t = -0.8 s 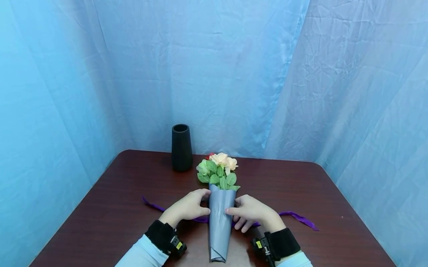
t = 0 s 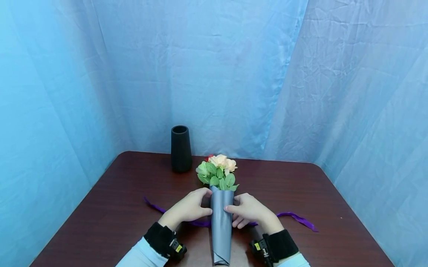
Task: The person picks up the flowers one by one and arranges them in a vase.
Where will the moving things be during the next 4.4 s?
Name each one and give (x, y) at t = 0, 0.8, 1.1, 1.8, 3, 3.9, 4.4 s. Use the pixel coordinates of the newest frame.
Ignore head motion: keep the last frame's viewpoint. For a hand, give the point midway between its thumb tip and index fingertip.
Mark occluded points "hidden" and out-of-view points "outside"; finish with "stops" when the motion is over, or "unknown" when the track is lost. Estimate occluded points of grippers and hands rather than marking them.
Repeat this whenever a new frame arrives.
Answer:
grey-blue and pale green wrapping paper: (222, 224) (221, 224) (221, 223) (220, 223) (219, 223) (214, 220) (213, 219)
left hand: (213, 201) (214, 199) (210, 196) (209, 201) (209, 196) (204, 192) (191, 197)

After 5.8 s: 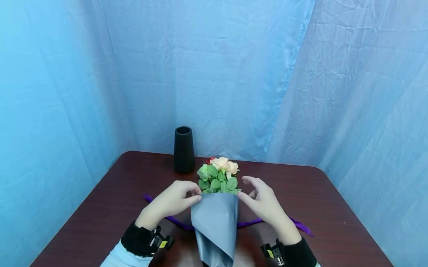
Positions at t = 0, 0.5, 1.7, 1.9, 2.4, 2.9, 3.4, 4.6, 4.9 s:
grey-blue and pale green wrapping paper: (216, 225) (219, 230) (222, 232) (222, 232) (227, 234) (234, 237) stops
left hand: (202, 198) (211, 203) (221, 205) (221, 205) (224, 214) (227, 222) (229, 228) (219, 200) (213, 192)
right hand: (240, 185) (231, 194) (230, 203) (240, 198) (268, 196) (276, 216) (280, 231) (267, 194) (261, 185)

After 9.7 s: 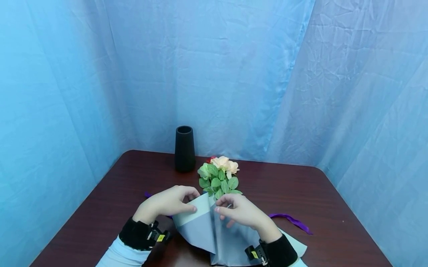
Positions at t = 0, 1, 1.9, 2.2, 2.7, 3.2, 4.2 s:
left hand: (200, 204) (174, 217) (176, 213) (180, 201) (191, 194) (200, 205) (199, 216)
right hand: (217, 206) (212, 218) (219, 208) (227, 198) (237, 196) (241, 206) (245, 218)

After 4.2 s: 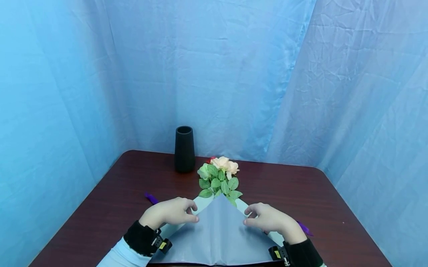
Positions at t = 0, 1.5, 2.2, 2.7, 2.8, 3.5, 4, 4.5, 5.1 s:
grey-blue and pale green wrapping paper: (220, 234) (221, 233) (223, 235) (224, 237) (224, 237) (219, 241) (219, 244) stops
left hand: (199, 217) (191, 222) (195, 216) (194, 221) (192, 223) (188, 236) (189, 245) (190, 246) (190, 248)
right hand: (245, 219) (254, 226) (256, 217) (256, 221) (256, 221) (253, 238) (251, 243) (251, 246) (250, 248)

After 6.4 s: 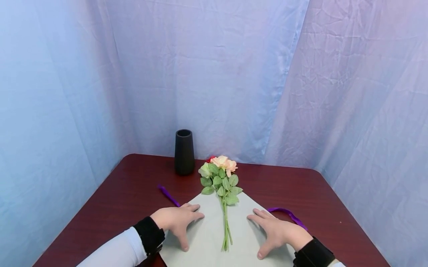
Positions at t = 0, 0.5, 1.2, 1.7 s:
purple ribbon: (171, 197) (166, 205) (168, 197) (167, 197)
left hand: (199, 232) (200, 229) (201, 222) (201, 222)
right hand: (254, 234) (252, 233) (250, 225) (252, 225)

